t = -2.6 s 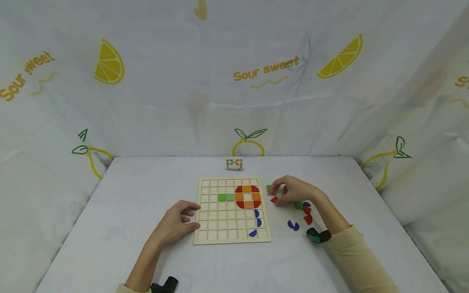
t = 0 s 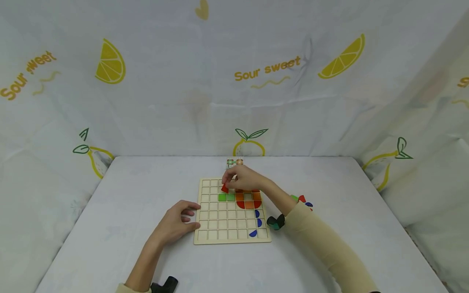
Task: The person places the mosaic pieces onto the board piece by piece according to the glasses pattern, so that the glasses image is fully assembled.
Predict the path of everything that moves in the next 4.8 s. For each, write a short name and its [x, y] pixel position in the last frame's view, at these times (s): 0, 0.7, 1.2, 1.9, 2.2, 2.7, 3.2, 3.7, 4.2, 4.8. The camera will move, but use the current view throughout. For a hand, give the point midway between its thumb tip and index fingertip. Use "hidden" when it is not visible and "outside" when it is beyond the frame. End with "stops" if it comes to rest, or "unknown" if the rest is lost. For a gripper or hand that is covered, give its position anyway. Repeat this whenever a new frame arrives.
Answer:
green square piece: [270, 189] [270, 189] [270, 189] [270, 189] [270, 189] [271, 189] [265, 185] [244, 183] [223, 185] [214, 189]
right hand: [230, 186] [226, 188] [229, 188] [258, 184] [270, 188] [275, 191] [269, 187] [247, 187] [226, 189] [217, 192]

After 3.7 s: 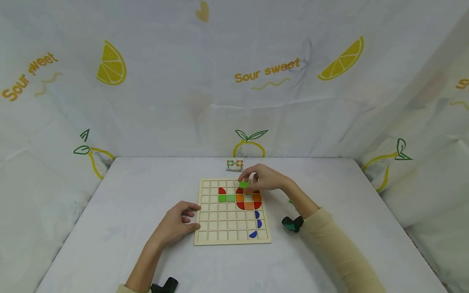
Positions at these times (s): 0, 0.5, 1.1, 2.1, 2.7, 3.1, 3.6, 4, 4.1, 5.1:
green square piece: [244, 184] [223, 186] [214, 189] stops
red quarter-circle piece: [302, 200] [302, 200] [302, 200] [302, 200] [302, 200] [302, 200] [302, 199] [302, 199] [302, 199] [287, 189]
right hand: [247, 188] [226, 189] [217, 193] [223, 190] [251, 187] [275, 192] [301, 200] [305, 201] [305, 200] [292, 192]

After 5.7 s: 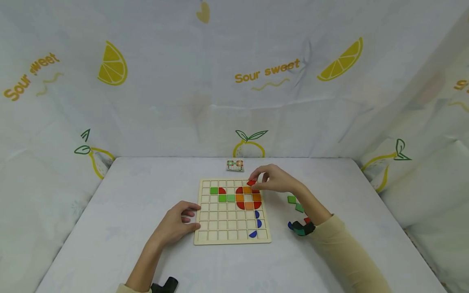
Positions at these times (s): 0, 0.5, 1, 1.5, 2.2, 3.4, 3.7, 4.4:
red quarter-circle piece: [251, 182] [226, 185] [209, 189] stops
right hand: [256, 186] [230, 188] [214, 193] [209, 194] [210, 191] [211, 188] [217, 187] [262, 190]

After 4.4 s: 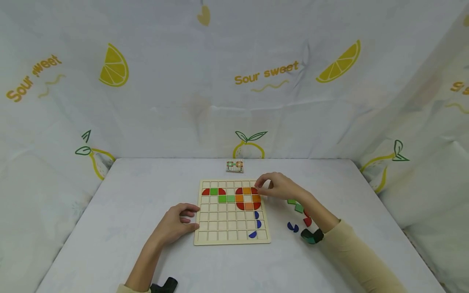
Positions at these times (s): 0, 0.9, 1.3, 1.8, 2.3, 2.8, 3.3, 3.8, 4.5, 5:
green square piece: [291, 201] [291, 199] [288, 199] [264, 194] [233, 194] [212, 196] [206, 198] stops
right hand: [262, 191] [293, 202] [292, 201] [268, 196] [237, 197] [215, 200] [209, 202] [210, 201] [216, 197] [244, 192]

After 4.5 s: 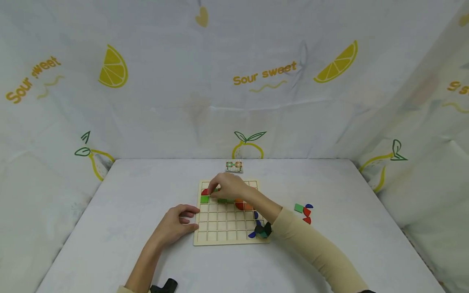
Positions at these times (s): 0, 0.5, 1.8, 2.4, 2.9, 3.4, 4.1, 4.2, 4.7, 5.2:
red quarter-circle piece: [306, 212] hidden [306, 211] [306, 207] [306, 205] [297, 199] [253, 196] [246, 197] [218, 204] [206, 208]
right hand: [215, 197] [243, 192] [309, 213] [309, 210] [310, 209] [302, 204] [255, 200] [249, 200] [221, 207] [210, 212]

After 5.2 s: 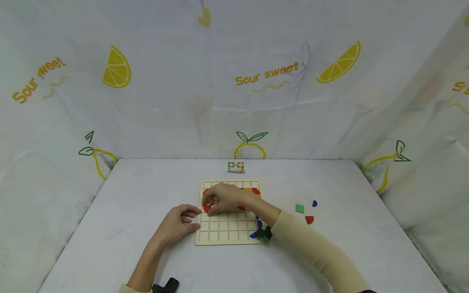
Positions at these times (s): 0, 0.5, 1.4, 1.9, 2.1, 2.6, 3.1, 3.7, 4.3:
light green square piece: [300, 208] [300, 208] [300, 208] [300, 208] [300, 208] [300, 208] [297, 207] [264, 200] [230, 202]
right hand: [211, 212] [210, 211] [226, 205] [255, 206] [267, 207] [298, 211] [301, 210] [270, 203] [234, 205]

